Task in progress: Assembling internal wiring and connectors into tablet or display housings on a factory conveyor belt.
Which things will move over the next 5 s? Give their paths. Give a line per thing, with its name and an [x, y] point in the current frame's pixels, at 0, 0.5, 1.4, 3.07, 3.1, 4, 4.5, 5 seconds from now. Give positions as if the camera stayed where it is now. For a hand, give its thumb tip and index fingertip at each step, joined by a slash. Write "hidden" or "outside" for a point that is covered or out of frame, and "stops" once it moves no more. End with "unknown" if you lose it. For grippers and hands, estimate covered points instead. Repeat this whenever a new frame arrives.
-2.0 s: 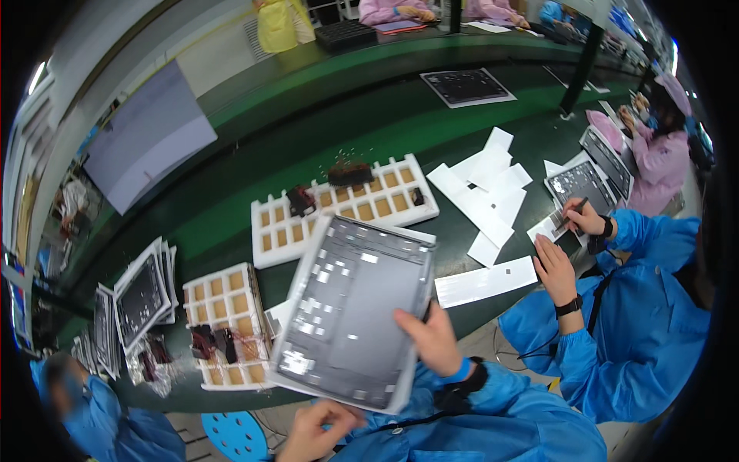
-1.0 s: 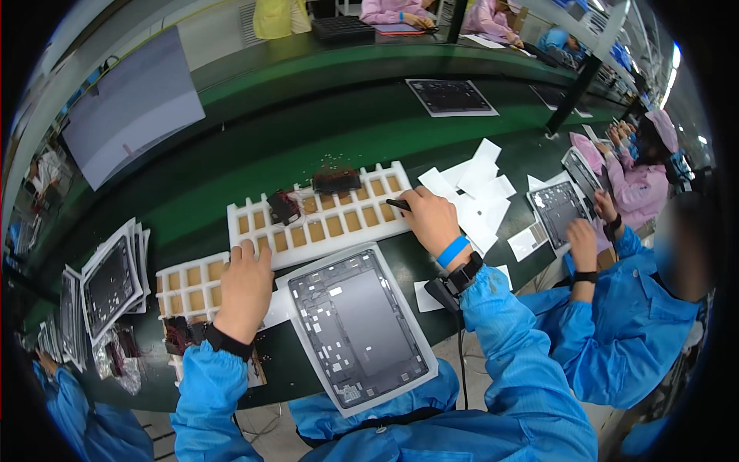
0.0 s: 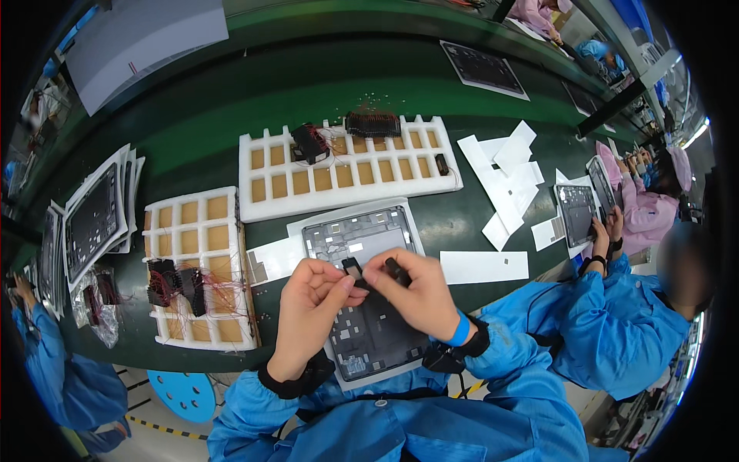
black tweezers: [396, 271] [375, 265] [338, 255] [388, 261] [393, 260] [378, 221] [373, 243] [373, 248]
small black wired speaker module: [352, 270] [338, 272] [329, 240] [335, 228] stops
small black wired speaker module: hidden hidden hidden [131, 245] [130, 239] [380, 218] [371, 219] [374, 218]
left hand: [343, 280]/[341, 272] [351, 280]/[349, 254] [334, 302]/[319, 263] [133, 263]/[131, 258] [127, 262]/[125, 256] [355, 276]/[348, 235] [355, 280]/[349, 238] [334, 329]/[326, 298]
right hand: [369, 272]/[369, 263] [366, 278]/[362, 265] [356, 241]/[349, 232] [394, 264]/[376, 247] [394, 264]/[374, 245] [402, 225]/[397, 219] [394, 234]/[391, 225] [397, 245]/[383, 216]

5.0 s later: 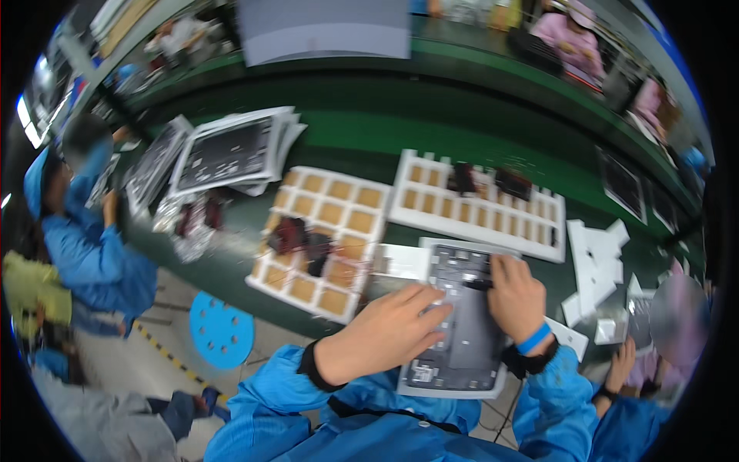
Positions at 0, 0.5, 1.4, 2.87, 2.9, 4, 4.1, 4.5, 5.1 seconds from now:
black tweezers: [477, 284] [495, 294] [515, 311] [472, 417] [471, 418] [469, 381] [468, 382] [470, 405] [474, 394]
small black wired speaker module: hidden [195, 223] [180, 228] [450, 419] [449, 419] [457, 383] stops
left hand: [429, 334]/[436, 305] [207, 228]/[194, 223] [180, 232]/[178, 229] [456, 403]/[450, 408] [458, 403]/[452, 404] [448, 377]/[461, 382] [449, 375]/[461, 380] stops
right hand: [496, 288]/[495, 261] [504, 296]/[499, 282] [520, 313]/[518, 301] [470, 418]/[468, 406] [468, 420]/[467, 409] [476, 385]/[472, 374] [475, 386]/[471, 375] [466, 391]/[469, 377] [471, 384]/[473, 375]

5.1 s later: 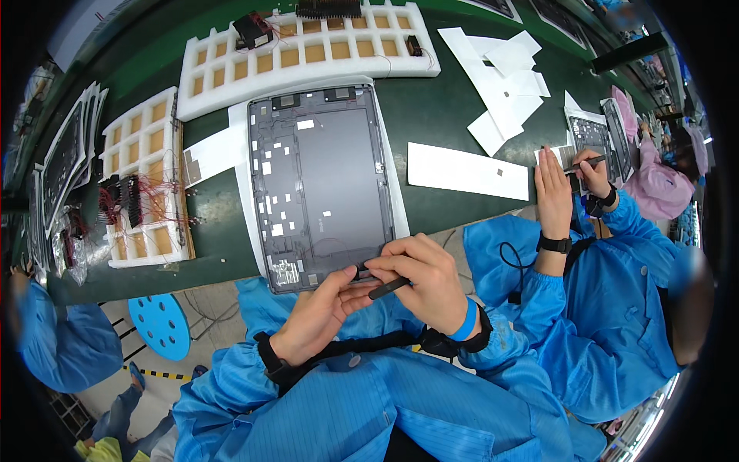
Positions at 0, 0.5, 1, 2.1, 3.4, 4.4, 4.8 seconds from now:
gray tablet housing on foam sheet: [321, 187] [321, 187] [322, 187] [251, 109] [503, 3] stops
gray tablet housing on foam sheet: hidden hidden hidden hidden [171, 8] [295, 17] [354, 203]
black tweezers: [389, 286] [412, 296] [419, 253] [469, 186] [400, 229] [426, 156] [446, 187]
small black wired speaker module: [285, 102] [285, 102] [285, 102] [158, 54] hidden hidden hidden
small black wired speaker module: [339, 94] [339, 94] [339, 94] [200, 15] hidden hidden hidden
small black wired speaker module: [365, 273] [363, 275] [367, 268] [349, 130] hidden hidden hidden
left hand: [348, 267]/[367, 266] [342, 274]/[362, 279] [276, 303]/[276, 280] [141, 77]/[156, 65] outside [207, 43]/[186, 55] [253, 335]/[249, 324]
right hand: [381, 274]/[376, 262] [404, 279]/[392, 262] [389, 256]/[403, 234] [464, 161]/[420, 172] [393, 201]/[403, 203] [397, 142]/[388, 112] [404, 176]/[393, 163]

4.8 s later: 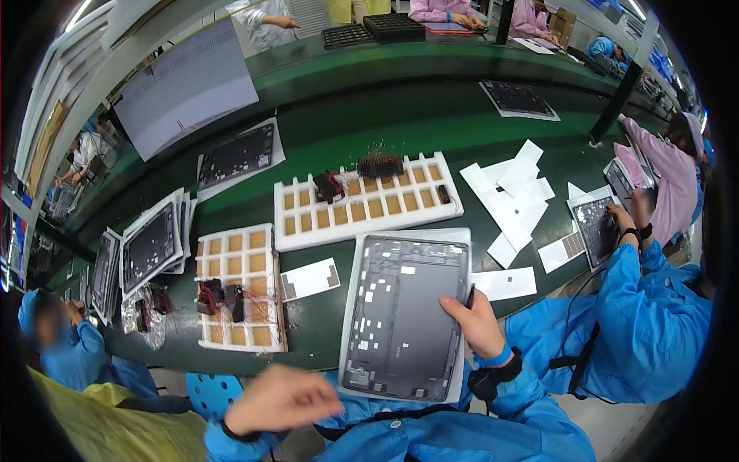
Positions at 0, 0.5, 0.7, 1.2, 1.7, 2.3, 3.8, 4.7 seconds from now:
gray tablet housing on foam sheet: [406, 316] [385, 317] stops
black tweezers: [470, 298] [421, 293] [425, 286] [399, 282] [395, 323] [383, 275] [363, 286] [373, 280]
small black wired speaker module: hidden [333, 188] [326, 187] [332, 214] [366, 327] [356, 282] [354, 262] [356, 259]
left hand: [337, 400]/[333, 395] [335, 201]/[324, 191] [328, 203]/[323, 199] [322, 222]/[318, 209] [359, 325]/[363, 319] [357, 301]/[352, 287] [352, 323]/[349, 292] [300, 313]/[295, 295]
right hand: [440, 295]/[433, 286] [415, 295]/[428, 285] [424, 289]/[437, 266] [394, 273]/[397, 248] [380, 329]/[371, 315] [370, 279]/[371, 269] [378, 274]/[372, 266] [395, 281]/[374, 254]

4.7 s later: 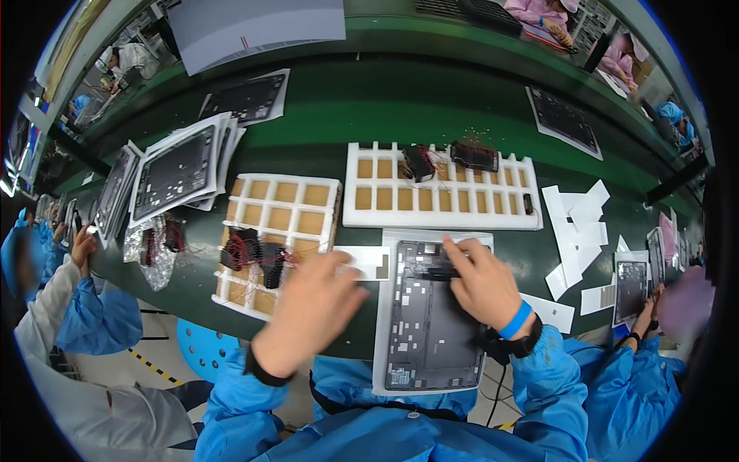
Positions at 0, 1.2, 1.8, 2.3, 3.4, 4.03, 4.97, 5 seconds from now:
black tweezers: [436, 275] [463, 352] [475, 276] [451, 274] [477, 286] [512, 338] [486, 374] [488, 373]
small black wired speaker module: hidden [417, 320] [469, 257] [459, 250] [470, 249] stops
small black wired speaker module: hidden hidden hidden hidden [165, 251] [171, 262] [468, 349] [470, 349]
left hand: [352, 293]/[352, 272] [409, 326]/[418, 319] [440, 276]/[441, 258] [429, 295]/[439, 259] [168, 254]/[158, 246] [157, 266]/[163, 254] [431, 364]/[430, 362] [424, 366]/[419, 363]
right hand: [458, 282]/[447, 247] [457, 360]/[445, 346] [486, 271]/[479, 258] [475, 267]/[470, 257] [490, 278]/[485, 261] [500, 318]/[499, 305] [472, 360]/[475, 350] [476, 359]/[478, 348]

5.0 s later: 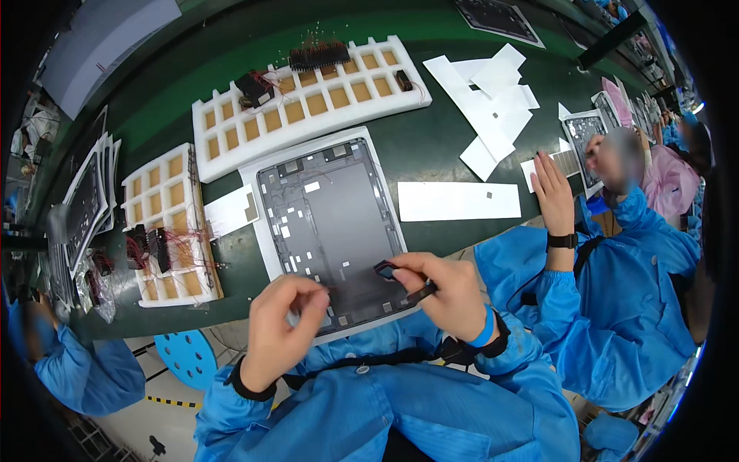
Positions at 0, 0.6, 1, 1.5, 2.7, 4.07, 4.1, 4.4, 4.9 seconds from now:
gray tablet housing on foam sheet: [331, 232] [331, 232] [331, 232] [344, 235] [362, 265] [442, 7] stops
black tweezers: [420, 293] [406, 313] [394, 311] [393, 321] [463, 324] [465, 84] [456, 71] [349, 4] [144, 110]
small black wired speaker module: [291, 167] [291, 167] [291, 167] [311, 156] [304, 177] hidden hidden hidden hidden
small black wired speaker module: [337, 151] [337, 151] [337, 151] [358, 150] [364, 162] hidden hidden hidden hidden
small black wired speaker module: [386, 269] [387, 309] [385, 306] [385, 310] [411, 353] hidden hidden hidden hidden
left hand: [331, 304]/[328, 302] [365, 323]/[387, 318] [361, 316]/[386, 313] [360, 318]/[387, 319] [293, 256]/[297, 223] [146, 108]/[155, 110] [141, 113]/[150, 114] [101, 153]/[107, 152] [231, 42]/[229, 42]
right hand: [398, 280]/[396, 266] [404, 303]/[396, 297] [398, 303]/[394, 296] [405, 311]/[393, 304] [426, 328]/[420, 325] [461, 91]/[455, 105] [448, 71]/[448, 80] [339, 12]/[346, 15] [134, 127]/[139, 88]

